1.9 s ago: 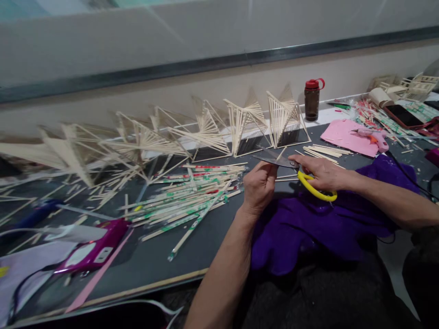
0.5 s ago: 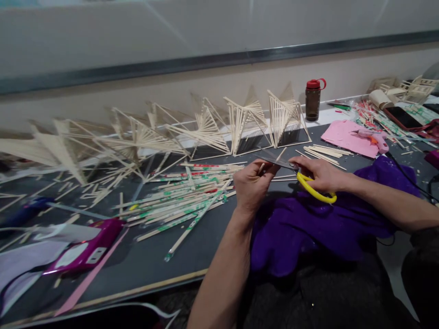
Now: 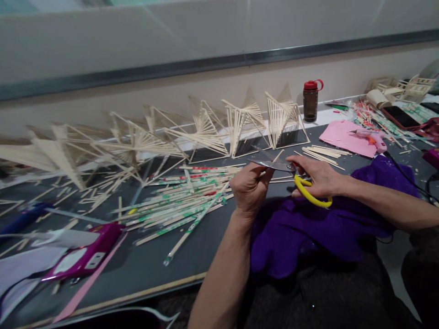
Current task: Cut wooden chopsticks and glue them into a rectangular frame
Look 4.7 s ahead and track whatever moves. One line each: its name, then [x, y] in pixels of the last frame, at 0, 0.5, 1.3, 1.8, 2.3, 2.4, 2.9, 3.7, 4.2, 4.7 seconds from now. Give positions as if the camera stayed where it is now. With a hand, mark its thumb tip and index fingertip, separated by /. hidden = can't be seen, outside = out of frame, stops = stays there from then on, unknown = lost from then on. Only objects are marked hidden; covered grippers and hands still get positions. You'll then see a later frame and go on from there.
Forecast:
left hand: [272, 167]/[272, 170] [272, 169]/[275, 170] [277, 167]/[277, 169] [275, 168]/[277, 172] [273, 169]/[277, 174] [273, 170]/[278, 174] [276, 168]/[276, 168] [274, 170]/[279, 175] stops
right hand: [293, 196]/[285, 162] [293, 195]/[285, 163] [301, 182]/[290, 169] [294, 192]/[288, 162] [294, 187]/[288, 168] [297, 183]/[289, 168] [297, 183]/[290, 167] [295, 187]/[289, 167] [298, 182]/[291, 168] [296, 190]/[290, 165]

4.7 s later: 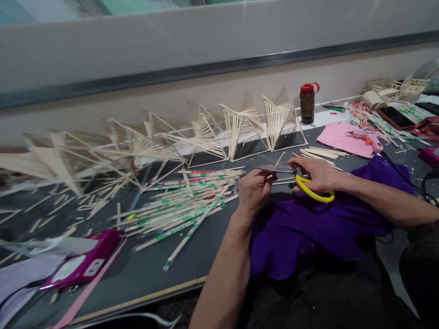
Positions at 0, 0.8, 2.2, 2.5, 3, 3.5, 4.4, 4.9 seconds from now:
left hand: [270, 175]/[277, 178] [272, 170]/[274, 168] [275, 171]/[279, 170] [270, 173]/[274, 171] [274, 176]/[275, 180] [274, 174]/[274, 186] [275, 171]/[277, 179] [274, 173]/[277, 183]

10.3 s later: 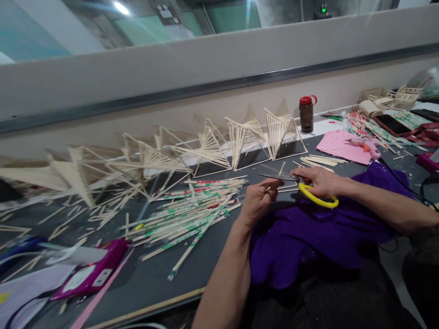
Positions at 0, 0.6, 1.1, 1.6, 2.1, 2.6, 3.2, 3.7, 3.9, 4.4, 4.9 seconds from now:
yellow-handled scissors: [300, 184] [299, 182] [298, 179] [297, 176] [297, 175] [299, 180] stops
left hand: [276, 184]/[281, 194] [274, 179]/[277, 181] [274, 179]/[276, 183] [274, 180]/[277, 184] [274, 180]/[277, 184] [274, 179]/[276, 186] [273, 180]/[275, 180] [274, 186]/[272, 193] [274, 184]/[273, 191] [276, 182]/[271, 201] [276, 180]/[281, 181]
right hand: [301, 191]/[291, 180] [296, 196]/[292, 177] [295, 190]/[292, 172] [299, 184]/[294, 165] [299, 182]/[296, 165] [294, 190]/[293, 184] [297, 200]/[291, 177] [296, 200]/[290, 177] [295, 201]/[289, 179] [295, 200]/[288, 174] [296, 195]/[287, 191]

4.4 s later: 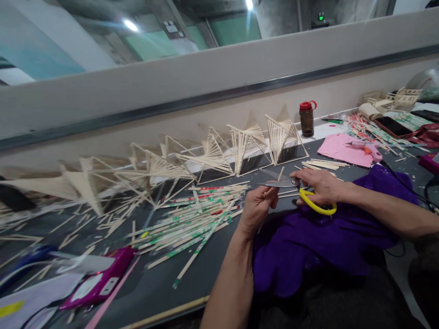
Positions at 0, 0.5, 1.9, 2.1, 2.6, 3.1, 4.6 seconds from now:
left hand: [278, 187]/[274, 206] [278, 186]/[283, 186] [280, 187]/[277, 201] [280, 187]/[275, 203] [280, 185]/[279, 186] stops
right hand: [297, 205]/[290, 179] [298, 199]/[290, 196] [296, 207]/[287, 181] [298, 204]/[289, 186] [301, 192]/[293, 182] [296, 200]/[291, 180] [301, 194]/[292, 183]

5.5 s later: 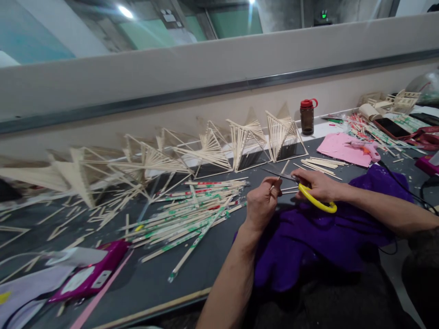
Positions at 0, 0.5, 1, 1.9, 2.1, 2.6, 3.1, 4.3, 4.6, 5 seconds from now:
yellow-handled scissors: [300, 185] [299, 182] [299, 184] [299, 184] [299, 184] [297, 183] [300, 184] [304, 172] [302, 173] [305, 168]
wooden chopstick: [279, 178] [279, 177] [278, 177] [278, 179] [279, 179] [278, 178] [278, 178] [267, 183] [244, 183] [271, 173]
left hand: [279, 182]/[281, 184] [278, 182]/[281, 184] [276, 181]/[280, 180] [278, 183]/[282, 199] [278, 182]/[281, 196] [276, 184]/[282, 192] [277, 185]/[282, 196] [271, 176]/[275, 173] [243, 159]/[238, 165] [268, 143]/[265, 163]
right hand: [297, 196]/[290, 182] [299, 190]/[293, 180] [293, 197]/[290, 180] [299, 194]/[289, 179] [301, 191]/[291, 180] [299, 190]/[293, 179] [297, 196]/[290, 178] [303, 181]/[297, 174] [298, 183]/[298, 174] [298, 177]/[300, 170]

